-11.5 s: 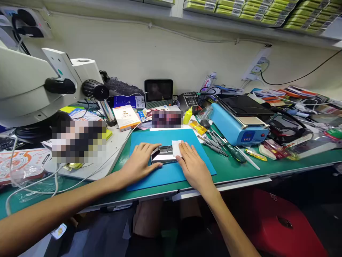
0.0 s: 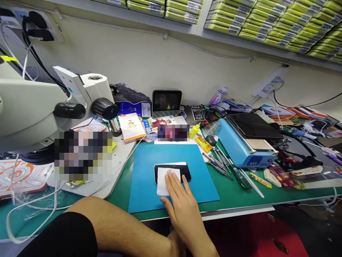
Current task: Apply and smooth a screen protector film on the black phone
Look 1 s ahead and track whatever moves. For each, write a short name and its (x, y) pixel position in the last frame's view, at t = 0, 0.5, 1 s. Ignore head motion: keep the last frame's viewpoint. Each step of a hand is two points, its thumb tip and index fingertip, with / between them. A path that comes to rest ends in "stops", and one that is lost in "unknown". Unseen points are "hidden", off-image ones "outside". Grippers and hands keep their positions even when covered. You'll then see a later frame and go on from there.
white cleaning wipe: (168, 181) (179, 168) (181, 167)
right hand: (161, 192)/(164, 170) (175, 182)/(178, 163) (176, 180)/(181, 161)

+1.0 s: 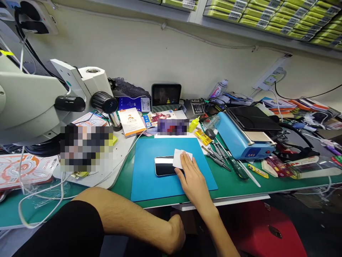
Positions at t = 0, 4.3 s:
white cleaning wipe: (182, 159) (186, 168)
right hand: (176, 172)/(182, 154) (189, 176)/(180, 166)

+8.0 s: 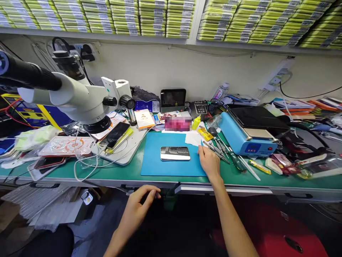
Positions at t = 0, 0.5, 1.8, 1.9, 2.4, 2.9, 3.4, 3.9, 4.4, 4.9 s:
white cleaning wipe: hidden (199, 132) (199, 132) (199, 132) (199, 132) (199, 132) (199, 132) (200, 131) (191, 154) (190, 165)
small yellow squeeze bottle: (196, 123) (196, 123) (178, 161) (177, 160) (185, 159) (200, 158) (203, 124) (194, 119) stops
left hand: (154, 191)/(159, 192) (171, 160)/(168, 142) (155, 148)/(159, 141) (155, 148)/(160, 142) (156, 148)/(160, 143) (157, 148)/(161, 144) (158, 148)/(161, 144) (159, 149)/(162, 144) (169, 160)/(167, 143) (169, 159)/(166, 143)

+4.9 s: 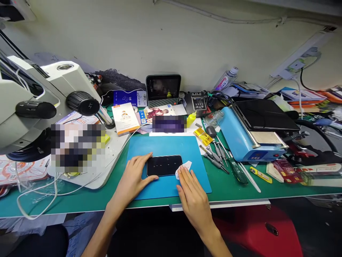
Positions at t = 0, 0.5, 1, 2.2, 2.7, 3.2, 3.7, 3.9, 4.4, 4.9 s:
white cleaning wipe: (183, 170) (181, 169) (179, 167) (167, 162) (162, 165) (155, 167) (150, 169) (150, 162) (158, 160) (165, 157)
left hand: (157, 174)/(153, 152) (157, 174)/(153, 152) (157, 174)/(153, 152) (156, 174)/(153, 152) (135, 160)/(143, 150) (120, 158)/(129, 172) (121, 158)/(129, 171) (122, 157)/(130, 171) (123, 157)/(130, 171) (125, 157)/(131, 171)
right hand: (179, 184)/(178, 169) (174, 183)/(175, 166) (169, 183)/(171, 164) (156, 180)/(159, 162) (153, 181)/(155, 163) (145, 185)/(148, 167) (140, 189)/(142, 170) (142, 183)/(144, 165) (151, 179)/(152, 162) (158, 174)/(160, 157)

